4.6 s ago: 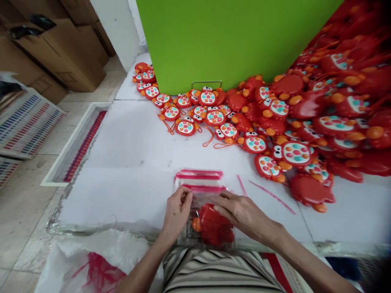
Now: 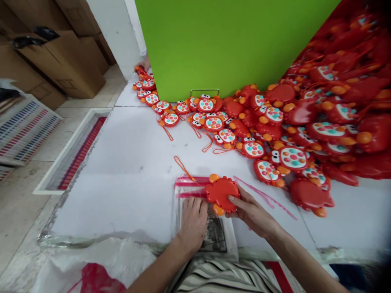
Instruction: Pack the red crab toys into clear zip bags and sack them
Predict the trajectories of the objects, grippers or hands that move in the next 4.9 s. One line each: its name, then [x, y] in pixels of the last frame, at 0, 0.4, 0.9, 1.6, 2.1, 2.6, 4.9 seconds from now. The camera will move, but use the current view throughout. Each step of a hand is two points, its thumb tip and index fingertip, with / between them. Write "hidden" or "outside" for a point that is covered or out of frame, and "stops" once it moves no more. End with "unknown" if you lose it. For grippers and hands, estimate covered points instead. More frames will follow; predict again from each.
red crab toy: [222, 194] [233, 209] [207, 197] [216, 205] [215, 234] [215, 235] hidden
left hand: [203, 209]/[207, 203] [202, 211]/[208, 199] [212, 216]/[212, 216] [194, 197]/[196, 202] [196, 203]/[198, 204] [197, 207]/[204, 204] unknown
right hand: [228, 195]/[223, 183] [240, 216]/[231, 195] [215, 207]/[212, 184] [226, 198]/[216, 190] [212, 203]/[214, 211] [208, 197]/[204, 198] [167, 129]/[164, 114]

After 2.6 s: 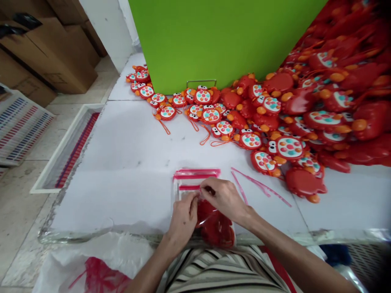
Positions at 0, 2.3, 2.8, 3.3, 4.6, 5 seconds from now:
red crab toy: [167, 112] [161, 112] [184, 134] [223, 181] [207, 190] [214, 207]
clear zip bag: hidden hidden [205, 194] [208, 213] [207, 217] [211, 220]
right hand: [207, 188]/[203, 190] [164, 122]/[160, 106] [186, 139]/[183, 129] [225, 182]/[227, 185] [220, 193]/[215, 176] [221, 198]/[214, 194]

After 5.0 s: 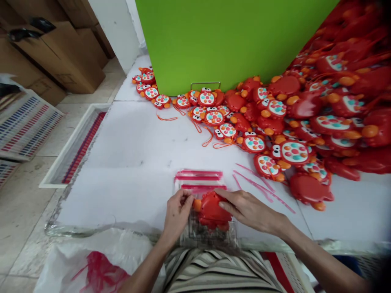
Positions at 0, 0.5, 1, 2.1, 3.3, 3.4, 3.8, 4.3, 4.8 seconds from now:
red crab toy: [214, 209] [214, 212] [213, 229] [212, 224] [128, 156] hidden hidden hidden hidden
red crab toy: [214, 118] [214, 118] [214, 118] [214, 118] [214, 118] [214, 118] [213, 113] [210, 152] [208, 188]
clear zip bag: [210, 222] [211, 223] [209, 221] [207, 221] [120, 157] hidden hidden hidden hidden
left hand: [193, 194]/[193, 201] [195, 194]/[197, 199] [194, 194]/[197, 196] [193, 197]/[192, 199] [123, 178]/[115, 181] unknown
right hand: [221, 201]/[214, 196] [220, 200]/[211, 199] [207, 199]/[205, 200] [274, 222]/[272, 220] [239, 159]/[234, 151] [230, 145]/[228, 135] [208, 121]/[210, 107] [213, 156]/[209, 151] [216, 190]/[211, 179]

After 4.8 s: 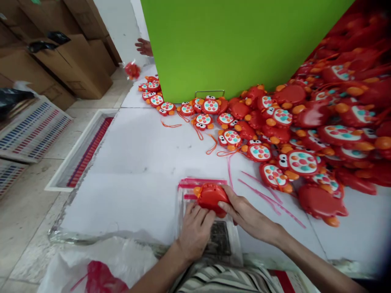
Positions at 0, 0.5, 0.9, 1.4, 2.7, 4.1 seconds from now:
red crab toy: [213, 199] [216, 207] [217, 206] [219, 209] [205, 236] [212, 236]
clear zip bag: [215, 230] [211, 235] [215, 242] [211, 241] [204, 241] [215, 238]
left hand: [209, 216]/[215, 214] [193, 195]/[195, 201] [193, 203]/[195, 198] [197, 202]/[198, 207] [192, 195]/[193, 201] [193, 208]/[194, 210]
right hand: [221, 201]/[216, 189] [223, 205]/[219, 202] [222, 201]/[217, 197] [224, 204]/[221, 200] [207, 227]/[204, 227] [276, 219]/[277, 222]

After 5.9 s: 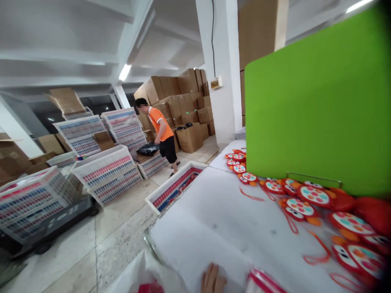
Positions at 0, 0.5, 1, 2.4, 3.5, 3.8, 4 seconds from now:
red crab toy: [315, 195] [315, 195] [315, 195] [315, 195] [296, 227] [295, 270] outside

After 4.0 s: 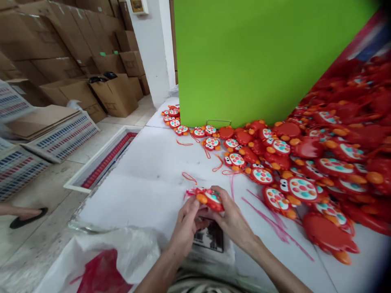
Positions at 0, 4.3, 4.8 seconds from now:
red crab toy: [208, 199] [174, 173] [174, 173]

